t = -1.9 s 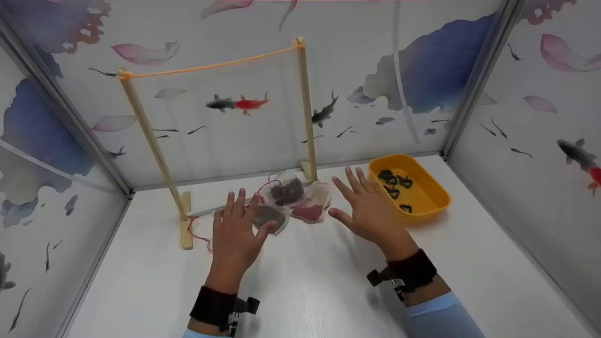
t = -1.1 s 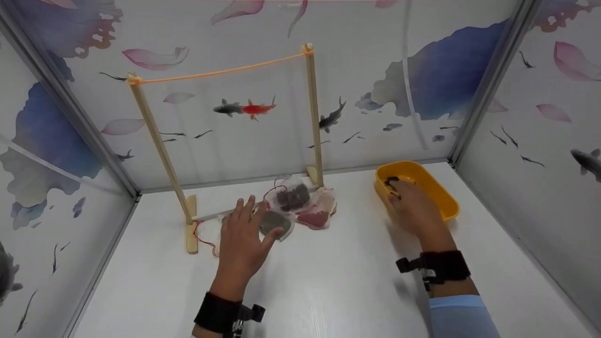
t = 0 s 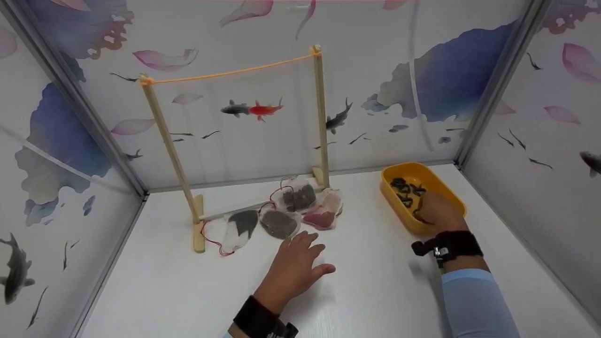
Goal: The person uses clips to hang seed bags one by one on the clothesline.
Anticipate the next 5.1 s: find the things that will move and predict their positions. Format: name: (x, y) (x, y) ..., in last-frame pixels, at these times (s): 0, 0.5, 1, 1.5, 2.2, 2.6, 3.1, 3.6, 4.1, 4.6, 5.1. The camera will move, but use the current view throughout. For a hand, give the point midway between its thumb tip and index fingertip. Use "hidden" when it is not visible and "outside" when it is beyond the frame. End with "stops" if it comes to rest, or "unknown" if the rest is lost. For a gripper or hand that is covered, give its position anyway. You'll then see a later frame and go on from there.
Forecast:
mesh bag of red seeds: (322, 214) (322, 214) (322, 214) (322, 214) (322, 214) (323, 213) (322, 214) (322, 209) (308, 159) (303, 111) (297, 103)
dark green clip: (418, 214) (412, 172) (329, 191) (291, 208) (278, 207) (274, 207) (278, 210) (275, 208) (259, 145) (257, 66) (277, 71)
left hand: (333, 256) (303, 227) (282, 211) (291, 213) (279, 211) (275, 211) (278, 213) (273, 210) (258, 151) (256, 76) (274, 72)
right hand: (413, 205) (407, 177) (336, 185) (301, 203) (325, 198) (345, 203) (341, 202) (337, 193) (321, 146) (313, 99) (310, 87)

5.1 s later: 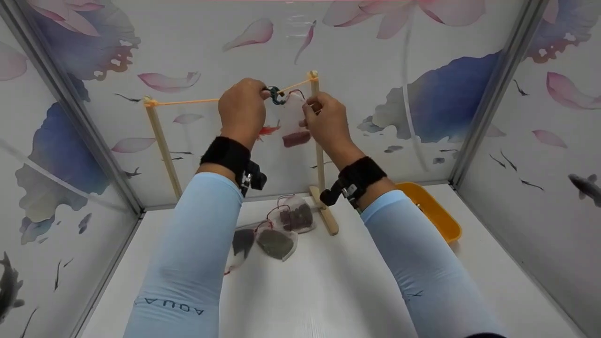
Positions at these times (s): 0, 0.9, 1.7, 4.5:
mesh bag of red seeds: (295, 125) (300, 140) (289, 138) (289, 138)
dark green clip: (275, 95) (288, 104) stops
left hand: (272, 96) (286, 106) (271, 204) (322, 251)
right hand: (307, 110) (313, 119) (371, 184) (414, 226)

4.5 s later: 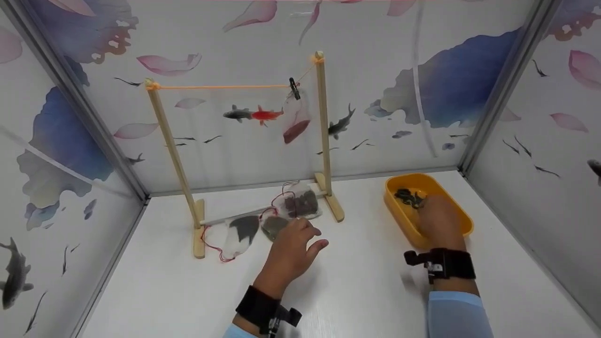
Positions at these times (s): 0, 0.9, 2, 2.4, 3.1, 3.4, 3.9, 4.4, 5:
mesh bag of green seeds: (273, 225) (273, 225) (273, 225) (275, 230) (280, 242) (284, 239) (290, 226) (291, 244) (284, 204)
dark green clip: hidden (294, 215) (261, 205) (257, 205) (258, 207) (259, 207) (258, 205) (258, 206) (254, 181)
left hand: (328, 238) (289, 213) (263, 209) (258, 209) (259, 211) (259, 210) (258, 209) (259, 209) (253, 184)
right hand: (422, 214) (306, 222) (293, 227) (293, 235) (296, 237) (295, 227) (304, 215) (294, 240) (287, 192)

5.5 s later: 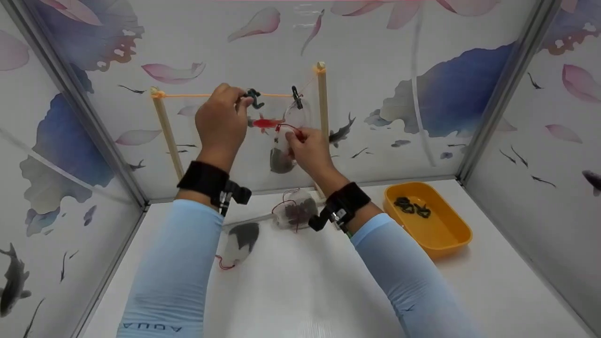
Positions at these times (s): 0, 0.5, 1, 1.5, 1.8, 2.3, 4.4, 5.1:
mesh bag of green seeds: (281, 155) (277, 141) (277, 141) (277, 142) (279, 144) stops
dark green clip: (254, 98) (268, 105) (271, 112) (270, 108) (270, 108) (273, 116) stops
dark green clip: (423, 211) (423, 211) (423, 211) (423, 211) (423, 211) (423, 211) hidden (333, 196)
left hand: (254, 101) (267, 99) (271, 105) (272, 105) (275, 105) (272, 162) (324, 239) (295, 219)
right hand: (290, 142) (287, 127) (288, 124) (286, 125) (288, 126) (309, 147) (414, 208) (334, 194)

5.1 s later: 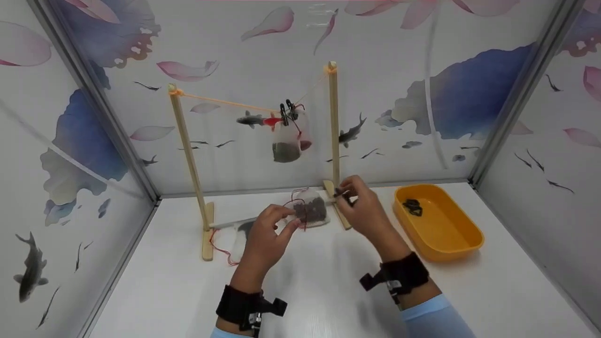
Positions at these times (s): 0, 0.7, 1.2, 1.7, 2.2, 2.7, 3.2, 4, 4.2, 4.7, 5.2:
mesh bag of dark brown seeds: (308, 209) (308, 209) (308, 209) (308, 209) (291, 211) (299, 206) (288, 198) (272, 173) (268, 162) (260, 153) (265, 142)
dark green clip: (342, 195) (297, 215) (291, 216) (275, 211) (269, 210) (269, 209) (267, 209) (260, 178) (253, 143) (248, 100) (256, 111)
left hand: (304, 217) (300, 217) (295, 216) (274, 209) (268, 210) (268, 210) (265, 209) (258, 177) (251, 143) (250, 95) (259, 102)
right hand: (343, 194) (299, 218) (304, 216) (301, 221) (300, 213) (307, 195) (300, 188) (285, 159) (284, 147) (278, 139) (283, 132)

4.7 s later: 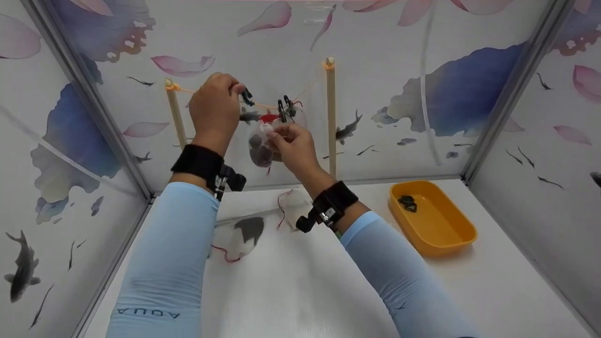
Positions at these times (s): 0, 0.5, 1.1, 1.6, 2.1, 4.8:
dark green clip: (246, 96) (254, 107) (258, 109) (262, 108) (263, 115) (263, 115)
left hand: (248, 90) (256, 97) (263, 99) (267, 104) (265, 126) (298, 232)
right hand: (276, 135) (281, 128) (281, 127) (281, 127) (284, 143) unknown

